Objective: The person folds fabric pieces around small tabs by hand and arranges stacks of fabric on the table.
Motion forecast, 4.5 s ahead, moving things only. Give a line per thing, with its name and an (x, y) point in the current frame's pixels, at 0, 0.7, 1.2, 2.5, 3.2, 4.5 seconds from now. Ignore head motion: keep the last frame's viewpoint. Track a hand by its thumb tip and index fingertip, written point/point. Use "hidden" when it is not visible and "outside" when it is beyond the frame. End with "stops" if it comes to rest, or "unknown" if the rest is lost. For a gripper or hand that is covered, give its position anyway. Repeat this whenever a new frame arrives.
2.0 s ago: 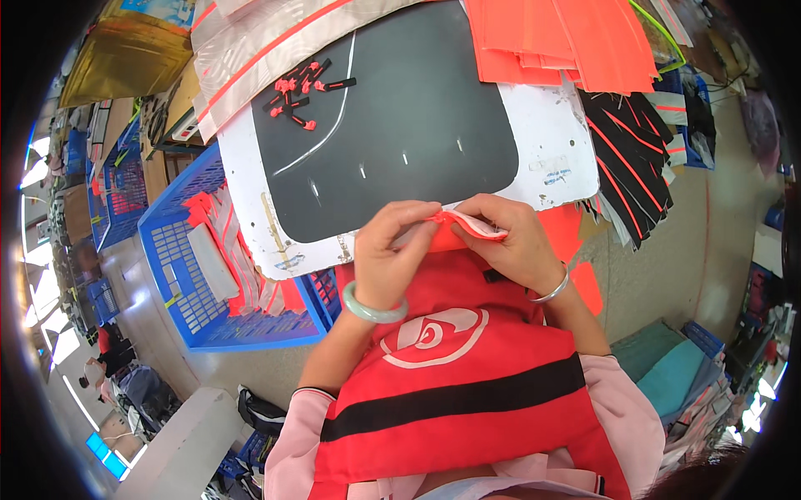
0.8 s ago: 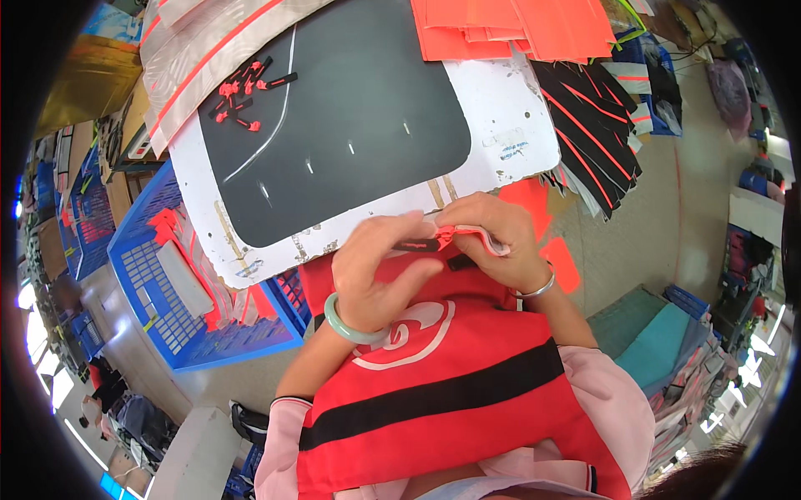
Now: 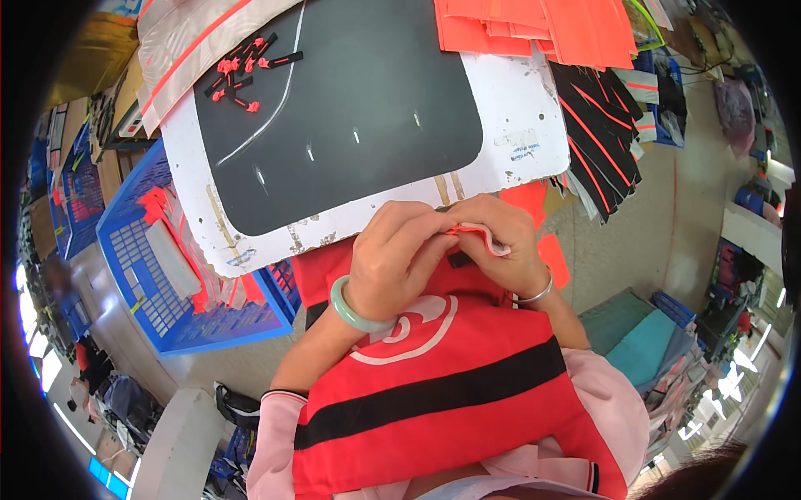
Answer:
orange zippered fabric strip with pale lining: (471, 232) (475, 234) (475, 239) outside (572, 0) (572, 0)
orange zippered fabric strip with pale lining: hidden hidden hidden outside (126, 30) (410, 267)
left hand: (444, 239)/(446, 219) (454, 242)/(457, 225) (449, 242)/(456, 225) (379, 200)/(363, 161) (165, 219)/(168, 149) (433, 295)/(420, 292)

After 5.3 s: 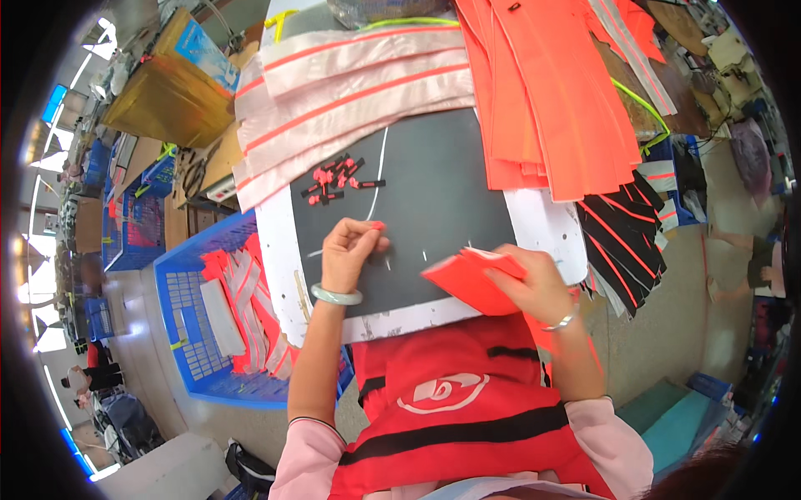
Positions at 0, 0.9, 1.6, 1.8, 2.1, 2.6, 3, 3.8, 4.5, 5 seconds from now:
orange zippered fabric strip with pale lining: (482, 280) (443, 306) (450, 312) (450, 313) (455, 309) (456, 300) (481, 292) (503, 302) (505, 319) (507, 322)
black and orange zipper pull tab: (377, 229) (409, 287) (416, 295) (419, 295) (425, 290) (417, 292) (443, 285) (465, 301) (484, 315) (487, 320)
left hand: (375, 230)/(371, 234) (411, 291)/(419, 279) (420, 301)/(432, 290) (423, 300)/(433, 289) (430, 297)/(440, 288) (441, 300)/(443, 275) (446, 290)/(462, 270) (462, 312)/(484, 299) (484, 320)/(487, 305) (489, 325)/(491, 312)
right hand: (490, 271)/(491, 259) (456, 299)/(467, 293) (457, 304)/(467, 300) (459, 302)/(472, 299) (467, 300)/(473, 294) (468, 305)/(469, 290) (479, 281)/(473, 277) (491, 309)/(486, 298) (491, 318)/(485, 308) (494, 319)/(492, 316)

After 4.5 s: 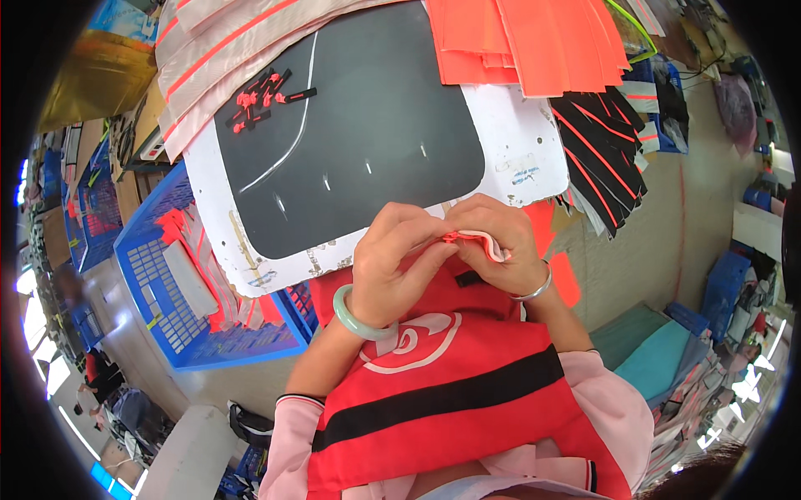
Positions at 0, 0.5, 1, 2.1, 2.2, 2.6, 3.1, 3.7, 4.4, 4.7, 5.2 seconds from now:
orange zippered fabric strip with pale lining: (473, 241) (469, 246) (494, 252) (452, 262) (452, 264) (451, 261) (451, 257) (397, 243) outside stops
black and orange zipper pull tab: (447, 237) (450, 244) hidden (455, 262) (457, 268) (451, 259) hidden hidden outside stops
left hand: (447, 245)/(449, 226) (453, 250)/(454, 234) (474, 259)/(478, 244) (462, 268)/(464, 252) (462, 266)/(463, 250) (459, 267)/(458, 252) (456, 261)/(457, 247) (364, 240)/(351, 234) (337, 199)/(306, 162) (350, 195)/(320, 161) (347, 191)/(318, 157)
right hand: (456, 241)/(447, 230) (459, 243)/(456, 239) (481, 250)/(476, 246) (465, 261)/(465, 249) (464, 263)/(466, 252) (465, 258)/(464, 250) (469, 255)/(461, 244) (456, 257)/(463, 243) outside outside outside

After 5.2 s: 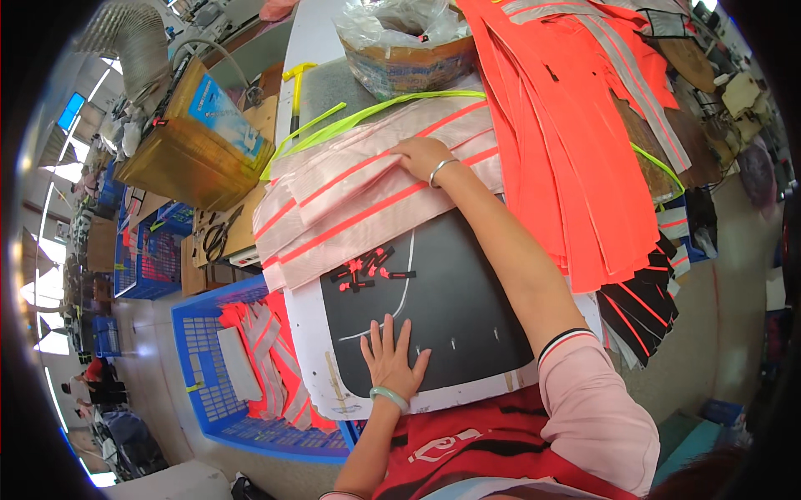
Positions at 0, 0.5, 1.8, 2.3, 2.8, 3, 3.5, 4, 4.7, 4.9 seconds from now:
orange zippered fabric strip with pale lining: (382, 160) (411, 357) (535, 392) (539, 399) (506, 359) (503, 362) stops
neon yellow fabric strips: (400, 100) (400, 100) (400, 100) (400, 100) (400, 100) (423, 100) (436, 100) (438, 112) (430, 110) (427, 110)
left hand: (427, 352)/(407, 322) (300, 391)/(287, 336) (516, 395)/(514, 388) (512, 400)/(512, 399) (412, 134)/(412, 129) (407, 101)/(406, 94) (421, 104)/(420, 102) (423, 113)/(422, 107) (414, 111)/(412, 113) (411, 112)/(410, 114)
right hand: (400, 156)/(391, 150) (438, 366)/(436, 355) (530, 390)/(533, 384) (519, 393)/(518, 390) (513, 347)/(512, 335) (513, 358)/(510, 344) (516, 360)/(511, 350) stops

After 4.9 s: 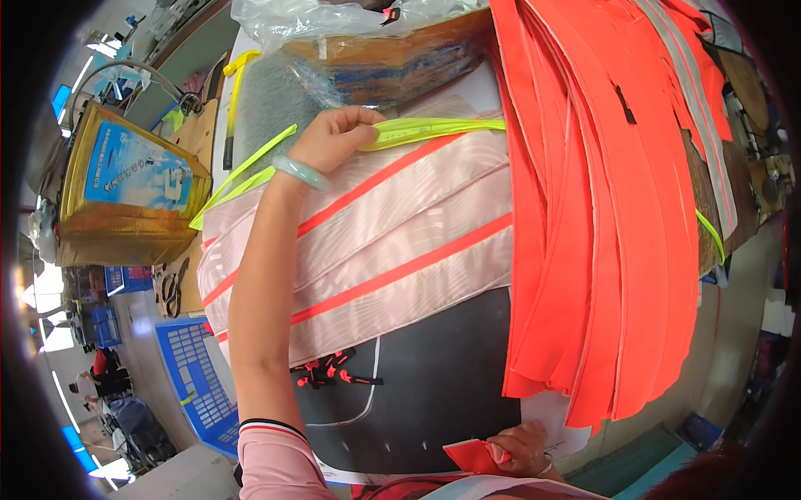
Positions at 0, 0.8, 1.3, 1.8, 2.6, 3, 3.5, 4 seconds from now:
orange zippered fabric strip with pale lining: (478, 455) (482, 454) (484, 453) (485, 454) (488, 441) (481, 458) (435, 491) (433, 497)
black and orange zipper pull tab: (363, 380) (363, 380) (363, 380) (363, 380) (367, 364) (386, 406) (409, 480) (400, 495)
neon yellow fabric strips: (407, 129) (375, 143) (354, 150) (365, 128) (198, 358) stops
left hand: (381, 131)/(382, 131) (357, 145)/(352, 149) (346, 147)/(343, 147) (341, 123)/(338, 114) (363, 361)/(359, 354) (384, 404)/(390, 394) (409, 475)/(418, 467) (416, 486)/(405, 479)
right hand: (493, 451)/(490, 441) (497, 447)/(496, 437) (495, 443)/(498, 438) (496, 439)/(499, 437) (494, 420)/(504, 417) (484, 443)/(497, 434) (443, 488)/(453, 480) (439, 491)/(448, 484)

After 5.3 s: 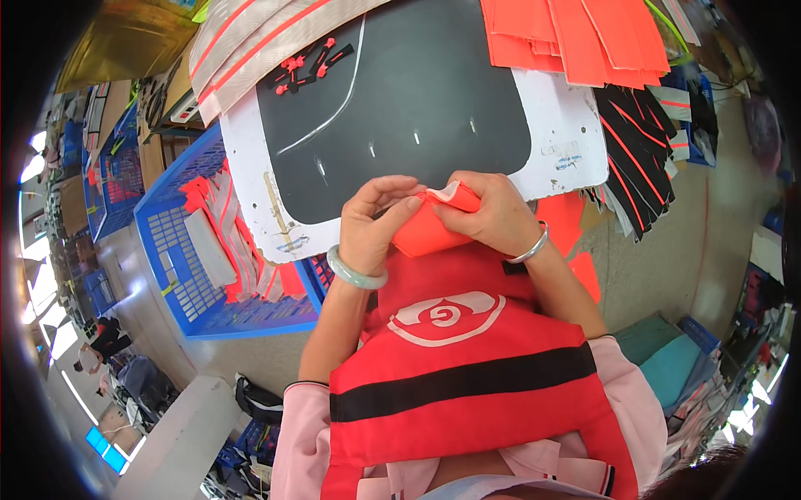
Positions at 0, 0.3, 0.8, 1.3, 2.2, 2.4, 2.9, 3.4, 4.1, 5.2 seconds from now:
orange zippered fabric strip with pale lining: (436, 220) (436, 225) (449, 210) (454, 220) (466, 235) (471, 229) (486, 227) (498, 231) (487, 233) (489, 229)
black and orange zipper pull tab: (413, 195) (419, 203) (427, 168) (449, 200) (440, 246) (451, 235) (462, 240) (483, 228) (471, 230) (479, 228)
left hand: (414, 203)/(412, 182) (414, 209)/(416, 188) (436, 223)/(433, 196) (421, 226)/(425, 211) (429, 230)/(438, 229) (436, 221)/(452, 218) (445, 218)/(468, 211) (473, 232)/(481, 212) (464, 231)/(472, 219) (475, 235)/(476, 219)
right hand: (440, 207)/(453, 201) (443, 213)/(456, 206) (460, 212)/(463, 198) (455, 228)/(465, 224) (472, 243)/(485, 236) (474, 235)/(487, 230) (482, 232)/(490, 227) (497, 233)/(493, 223) (493, 234)/(490, 224) (487, 230)/(491, 223)

